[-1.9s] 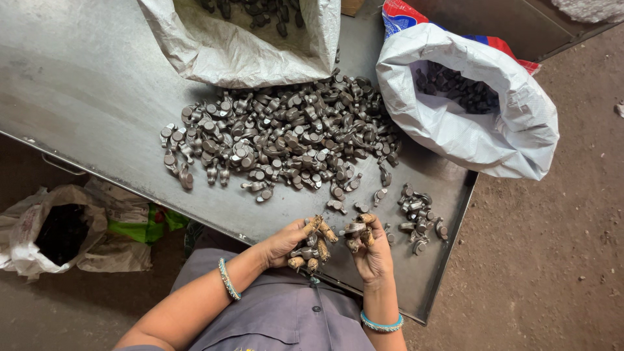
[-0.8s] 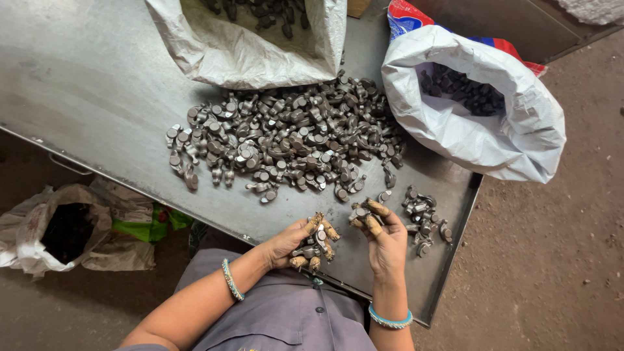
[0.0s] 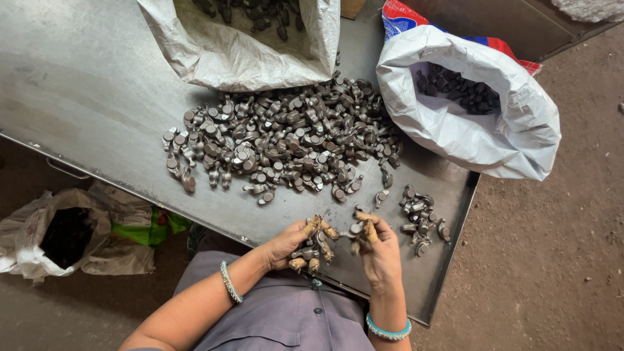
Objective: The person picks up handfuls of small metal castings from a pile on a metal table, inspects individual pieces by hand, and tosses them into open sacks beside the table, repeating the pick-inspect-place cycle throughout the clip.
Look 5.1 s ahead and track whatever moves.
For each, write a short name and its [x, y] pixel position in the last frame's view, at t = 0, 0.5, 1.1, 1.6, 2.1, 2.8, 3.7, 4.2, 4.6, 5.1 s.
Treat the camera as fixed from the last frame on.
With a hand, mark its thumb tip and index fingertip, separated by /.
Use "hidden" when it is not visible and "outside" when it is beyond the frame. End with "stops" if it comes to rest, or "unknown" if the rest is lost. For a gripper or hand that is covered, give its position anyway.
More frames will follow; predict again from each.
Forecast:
handful of metal castings: [310, 248] [304, 231] hidden hidden hidden hidden hidden hidden hidden hidden
small metal casting: hidden hidden [339, 202] [358, 218] [360, 222] [314, 249] hidden hidden hidden hidden
small metal casting: hidden hidden hidden hidden hidden [362, 210] [343, 234] [339, 235] hidden hidden
left hand: [325, 219]/[338, 231] [313, 199]/[330, 209] [264, 67]/[283, 57] [330, 212]/[336, 209] [327, 235]/[339, 235] [328, 223]/[336, 239] [334, 232]/[342, 242] [329, 223]/[339, 231] [325, 168]/[325, 172] [249, 112]/[238, 94]
right hand: [367, 224]/[360, 217] [336, 211]/[342, 191] [331, 210]/[341, 198] [368, 221]/[363, 207] [369, 226]/[366, 210] [356, 219]/[369, 200] [353, 226]/[348, 219] [348, 223]/[345, 227] [363, 223]/[359, 213] [342, 213]/[337, 206]

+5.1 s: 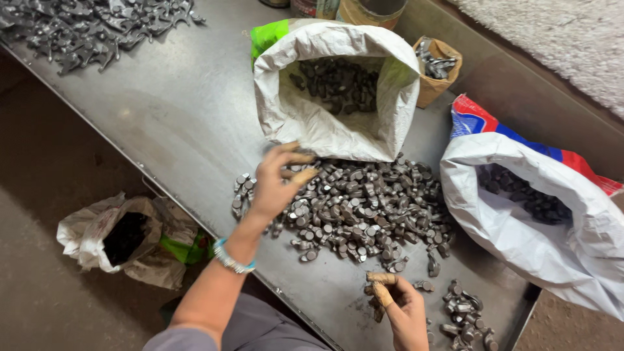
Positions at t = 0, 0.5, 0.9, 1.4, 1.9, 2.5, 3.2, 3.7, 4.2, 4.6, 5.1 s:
pile of metal castings: [351, 205] [352, 208] [356, 210] [365, 211] stops
small metal casting: hidden hidden hidden hidden [360, 277] [380, 301] [370, 304] [344, 305] hidden hidden hidden
small metal casting: hidden hidden hidden hidden hidden hidden hidden [374, 289] [391, 288] [395, 290] [370, 295]
left hand: [312, 172]/[305, 154] [256, 231]/[260, 175] [296, 267]/[286, 211] [334, 274]/[324, 223] [333, 256]/[330, 233] [370, 288]/[372, 288] [365, 277]/[372, 289] [364, 293]/[359, 298] [382, 290]/[383, 280] [384, 278]/[385, 278] [371, 259]/[382, 264]
right hand: [378, 288]/[373, 279] [291, 257]/[291, 212] [329, 272]/[321, 244] [373, 304]/[388, 287] [363, 284]/[363, 270] [394, 311]/[395, 298] [383, 308]/[382, 300] [376, 304]/[378, 281] [402, 294]/[402, 287] [413, 290]/[402, 287] [383, 306]/[390, 293]

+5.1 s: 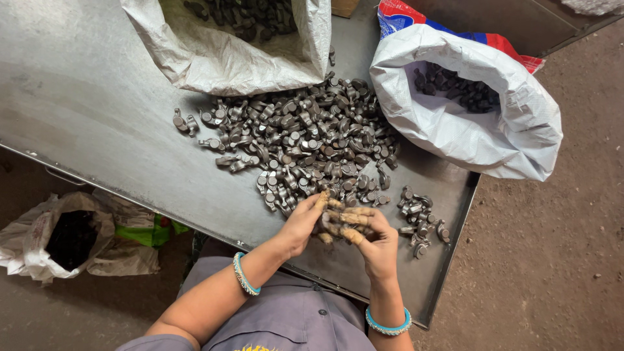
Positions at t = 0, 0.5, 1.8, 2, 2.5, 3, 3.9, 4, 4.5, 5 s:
small metal casting: [333, 222] [313, 226] hidden hidden hidden hidden hidden hidden hidden hidden
handful of metal castings: hidden hidden [316, 254] [315, 255] [317, 258] [317, 260] [317, 261] [316, 260] [316, 251] [268, 63]
left hand: [329, 190]/[340, 192] [323, 197]/[333, 200] [330, 224]/[337, 238] [330, 225]/[338, 239] [337, 233]/[342, 244] [338, 238]/[344, 249] [338, 236]/[347, 248] [336, 233]/[348, 245] [333, 226]/[344, 237] [257, 26]/[267, 27]
right hand: [347, 228]/[351, 215] [350, 205]/[365, 192] [349, 221]/[358, 204] [360, 233]/[368, 211] [362, 227]/[368, 212] [379, 222]/[380, 210] [379, 223]/[380, 217] [377, 227]/[376, 221] [341, 231]/[347, 203] [339, 220]/[345, 200]

